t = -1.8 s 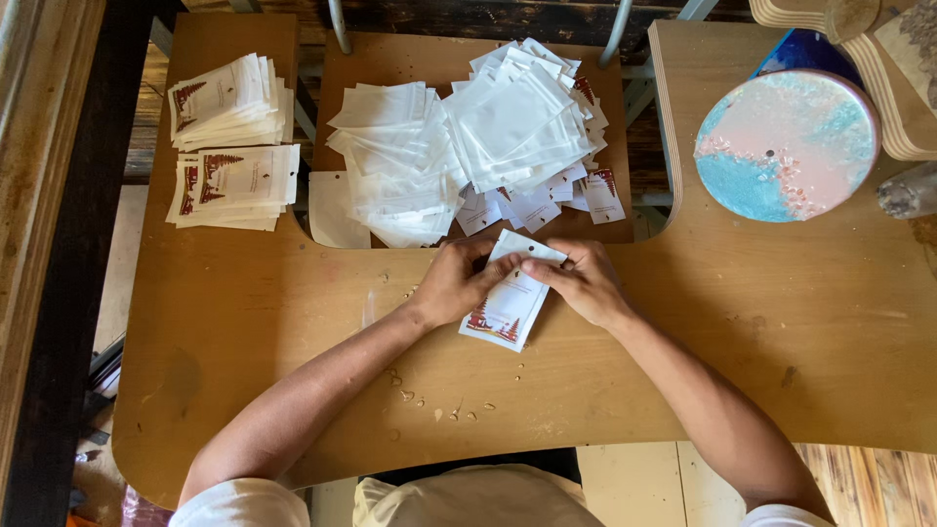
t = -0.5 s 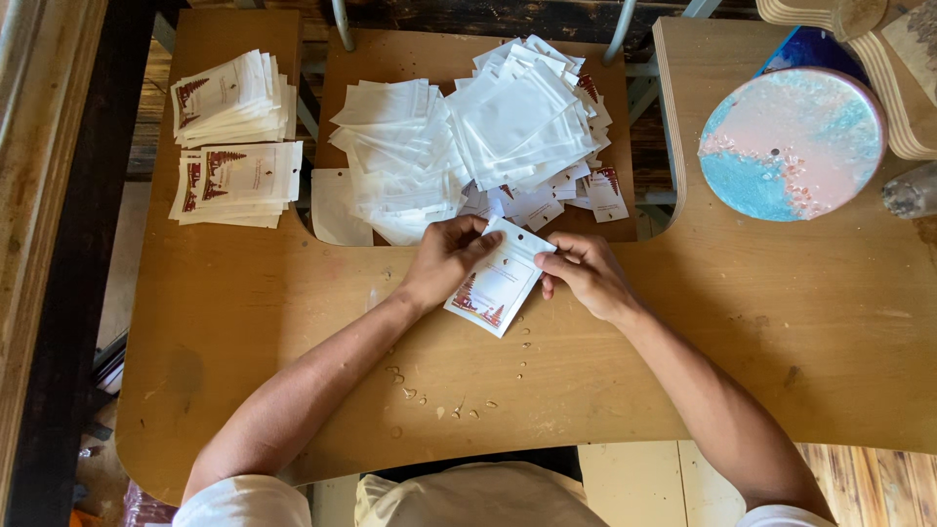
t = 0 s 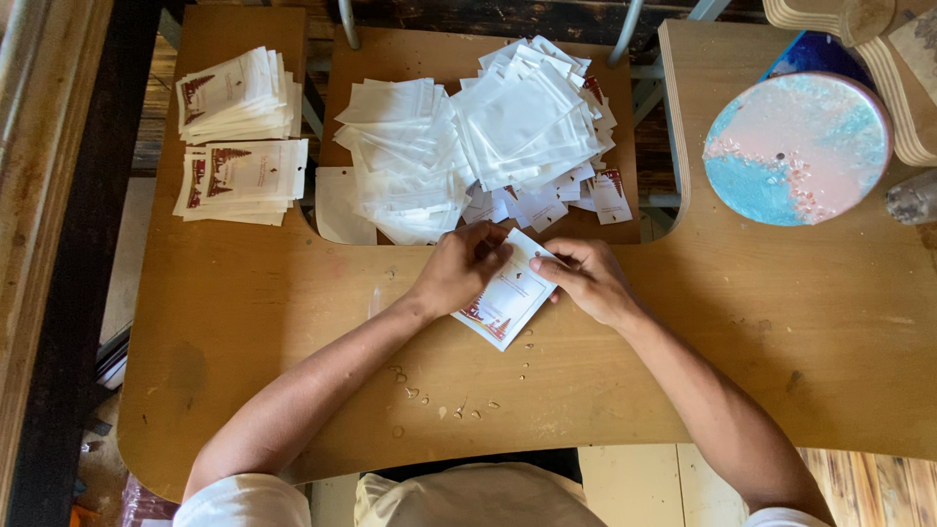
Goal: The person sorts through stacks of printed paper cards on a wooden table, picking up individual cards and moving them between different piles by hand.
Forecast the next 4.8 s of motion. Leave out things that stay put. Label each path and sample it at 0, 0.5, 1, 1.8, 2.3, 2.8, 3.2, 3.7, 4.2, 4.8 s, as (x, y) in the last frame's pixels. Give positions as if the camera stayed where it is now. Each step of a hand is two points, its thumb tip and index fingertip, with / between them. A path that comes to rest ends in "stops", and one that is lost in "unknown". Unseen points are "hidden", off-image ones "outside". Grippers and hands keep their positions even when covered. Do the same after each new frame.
white pouch with printed card inside: (507, 290) (479, 270) (260, 173) (265, 169) (254, 169) (238, 167) stops
white clear-front zip pouch: (515, 114) (515, 114) (515, 114) (515, 114) (515, 114) (515, 114) (515, 114) (515, 114) (524, 98) (501, 256)
left hand: (506, 252)/(509, 242) (490, 315)/(498, 231) (267, 203)/(284, 128) (247, 177)/(160, 104) (235, 159)/(145, 100) (317, 170)/(237, 86) (367, 148)/(307, 70) (534, 139)/(500, 65) (529, 120)/(510, 46) (506, 297)/(511, 222)
right hand: (534, 264)/(531, 273) (522, 286)/(516, 278) (511, 282)/(499, 275) (515, 280)/(501, 273) (516, 278)/(504, 273) (516, 279)/(503, 273) (517, 276)/(505, 273) (525, 265)/(513, 266) (523, 271)/(511, 267) (545, 249)/(536, 244)

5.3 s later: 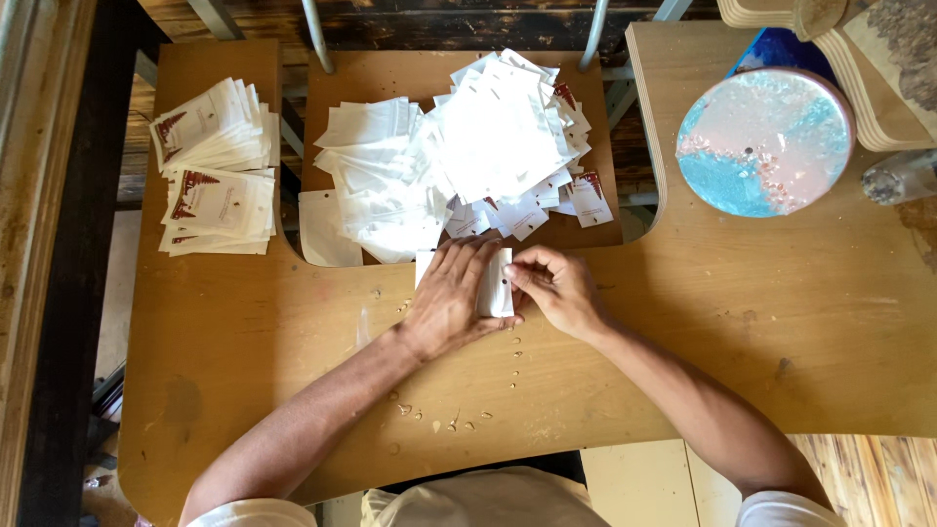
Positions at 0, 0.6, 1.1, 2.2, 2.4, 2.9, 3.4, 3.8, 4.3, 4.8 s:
white clear-front zip pouch: (466, 283) (462, 283) (464, 284) (463, 282) (463, 281) (430, 247) (432, 256) (436, 265) stops
white card with red tree print: (590, 199) (590, 199) (591, 191) (594, 188) (602, 181) (546, 212) (502, 264) stops
left hand: (517, 325)/(496, 244) (507, 326)/(495, 257) (504, 325)/(502, 253) (510, 322)/(499, 248) (508, 323)/(497, 246) (471, 289)/(451, 213) (476, 299)/(465, 223) (476, 312)/(477, 241) (488, 311)/(475, 239) (479, 309)/(465, 232)
right hand: (516, 270)/(513, 271) (572, 215)/(573, 200) (572, 210)/(610, 179) (588, 215)/(613, 183) (592, 212)/(620, 179) (542, 239)/(562, 187) (514, 292)/(502, 241) (520, 304)/(501, 254) (518, 295)/(501, 246) (512, 293)/(499, 252)

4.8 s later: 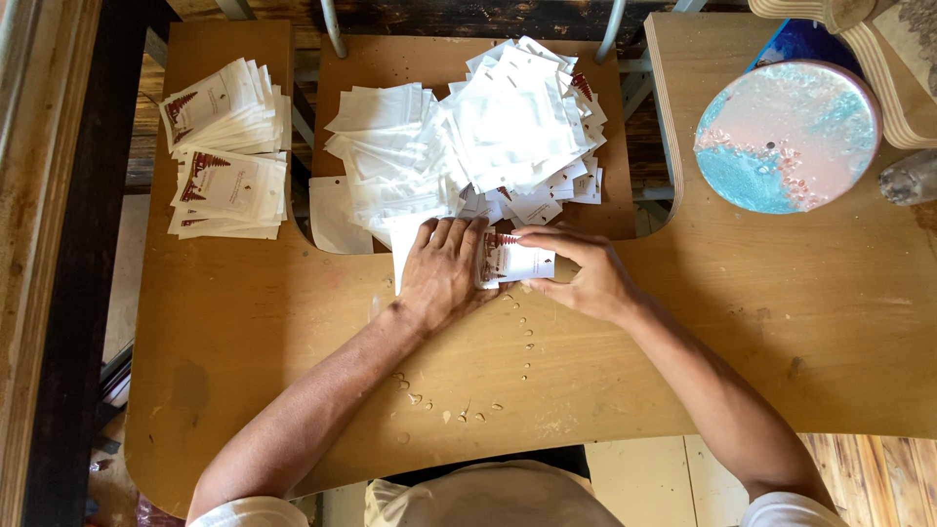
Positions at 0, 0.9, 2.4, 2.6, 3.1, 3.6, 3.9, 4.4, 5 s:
white clear-front zip pouch: (444, 255) (459, 248) (466, 257) (475, 270) (495, 240) (509, 261) (507, 256) (515, 267) (519, 262)
white card with red tree print: (518, 258) (527, 247) (526, 257) (532, 272) (539, 248) (528, 260) stops
left hand: (492, 299)/(480, 220) (505, 285)/(490, 213) (521, 296)/(508, 229) (527, 313)/(521, 245) (486, 246)/(470, 212) (494, 278)/(489, 274) (490, 264)/(484, 264) (495, 262)/(488, 269) (499, 250)/(492, 264)
right hand: (528, 282)/(517, 240) (541, 274)/(533, 242) (549, 255)/(533, 246) (536, 275)/(527, 275) (541, 258)/(542, 255) (541, 273)/(548, 277) (544, 271)/(551, 283) (528, 276)/(539, 274) (540, 267)/(548, 278)

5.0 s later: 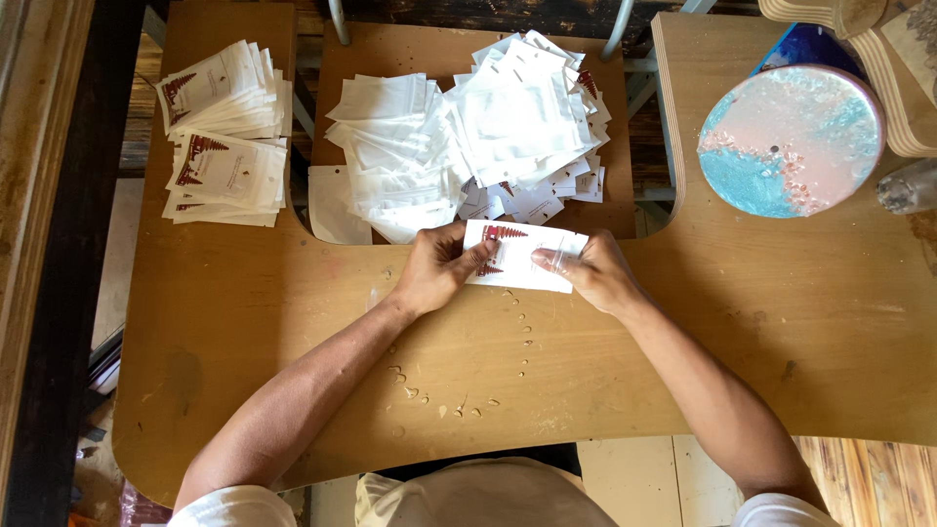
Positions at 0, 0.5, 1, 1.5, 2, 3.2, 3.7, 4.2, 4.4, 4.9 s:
white clear-front zip pouch: (521, 256) (526, 263) (515, 235) (502, 305) (504, 298) (465, 252) (206, 157) (218, 175) stops
white card with red tree print: (526, 255) (526, 263) (514, 235) (500, 309) (503, 304) (460, 253) (201, 157) (212, 176) stops
left hand: (503, 243)/(495, 257) (493, 257)/(488, 265) (495, 238)/(492, 251) (506, 267)/(508, 263) (497, 255)/(508, 240) (517, 299)/(508, 221) (227, 199)/(252, 109) (296, 193)/(290, 136) (384, 197)/(392, 158) (356, 193)/(339, 138)
right hand: (542, 262)/(549, 274) (529, 267)/(538, 273) (558, 228)/(551, 227) (512, 274)/(518, 278) (516, 268)/(538, 275) (523, 276)/(522, 279) (516, 271)/(508, 266) (518, 263)/(510, 265) stops

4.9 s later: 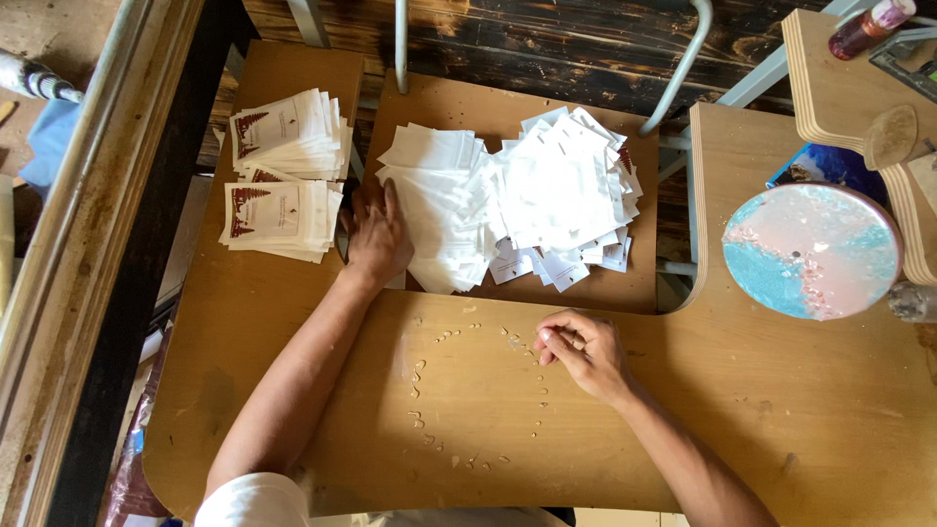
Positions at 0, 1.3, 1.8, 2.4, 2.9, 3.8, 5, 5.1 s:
white clear-front zip pouch: (378, 252) (371, 203) (507, 329) (517, 329) (510, 327) (501, 325) (496, 304) (492, 299)
white card with red tree print: hidden hidden hidden hidden hidden (613, 262) (606, 294) (594, 292)
left hand: (396, 237)/(388, 184) (385, 186)/(393, 154) (510, 294)/(526, 276) (558, 375)/(537, 291) (556, 358)/(541, 290) (543, 357)/(537, 292) (545, 343)/(532, 272) (540, 336)/(524, 267)
right hand: (545, 335)/(539, 335) (545, 334)/(538, 330) (593, 314)/(552, 312) (550, 326)/(550, 327) (553, 322)/(552, 329) (569, 290)/(603, 273) (622, 279)/(628, 262) (616, 278)/(614, 265)

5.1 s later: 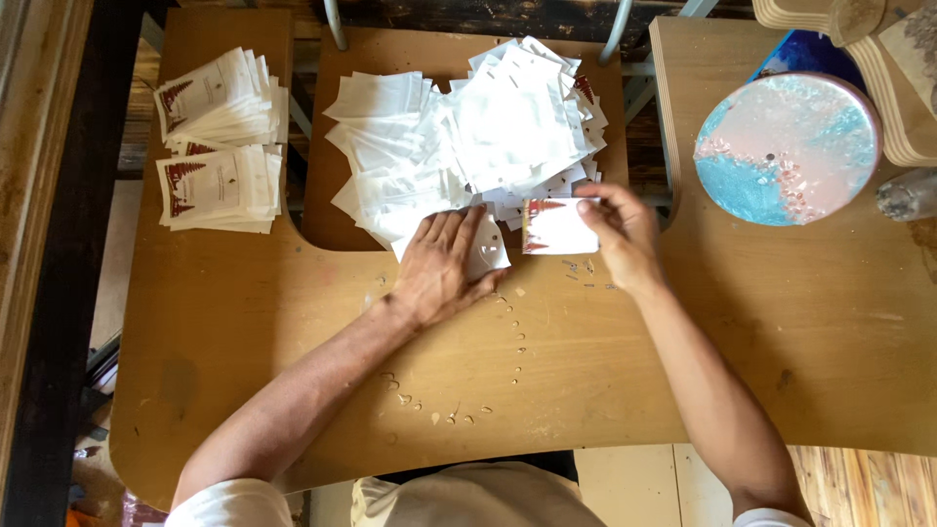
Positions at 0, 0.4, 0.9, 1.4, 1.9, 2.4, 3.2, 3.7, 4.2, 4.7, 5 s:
white clear-front zip pouch: (452, 246) (454, 250) (451, 251) (453, 256) (458, 266) (460, 268) (465, 270) (489, 246) (498, 269) (502, 261) (505, 272)
white card with red tree print: (561, 225) (548, 225) (536, 248) (539, 259) (540, 265) (534, 266) (520, 266) (542, 250) (528, 272) (522, 264) (515, 271)
left hand: (505, 276)/(481, 206) (504, 278)/(483, 208) (506, 281)/(484, 206) (505, 287)/(490, 211) (508, 297)/(499, 224) (508, 298)/(501, 226) (512, 303)/(506, 232) (469, 233)/(452, 197) (491, 265)/(484, 268) (486, 260)/(478, 271) (496, 269)/(483, 283)
right hand: (581, 207)/(577, 193) (580, 209)/(581, 202) (533, 263)/(537, 284) (534, 268)/(540, 283) (535, 272)/(534, 281) (538, 273)/(537, 277) (514, 277)/(526, 281) (534, 255)/(543, 272) (528, 285)/(541, 284) (539, 275)/(570, 292) (517, 279)/(541, 288)

